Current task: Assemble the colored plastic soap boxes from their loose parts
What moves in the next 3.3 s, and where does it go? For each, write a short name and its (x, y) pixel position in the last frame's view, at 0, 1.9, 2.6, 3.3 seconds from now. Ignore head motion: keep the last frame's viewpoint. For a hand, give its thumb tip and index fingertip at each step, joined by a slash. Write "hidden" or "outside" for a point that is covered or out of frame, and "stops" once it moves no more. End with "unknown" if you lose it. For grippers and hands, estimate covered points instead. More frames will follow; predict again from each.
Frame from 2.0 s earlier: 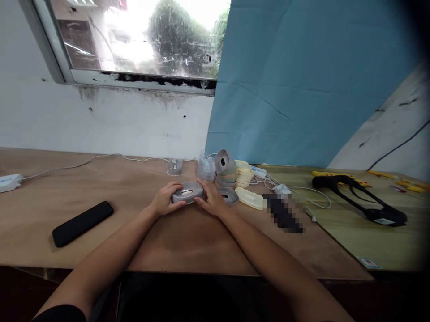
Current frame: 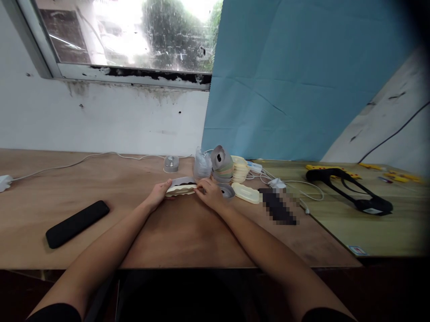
translucent soap box lid: (182, 181) (174, 174) (180, 176) (194, 199)
gray slotted soap box tray: hidden (176, 183) (182, 186) (197, 193)
cream soap box base: (181, 190) (249, 189) stops
left hand: (172, 179)/(178, 186) (164, 175)/(171, 177) (169, 177)/(184, 182) (187, 187)/(192, 193)

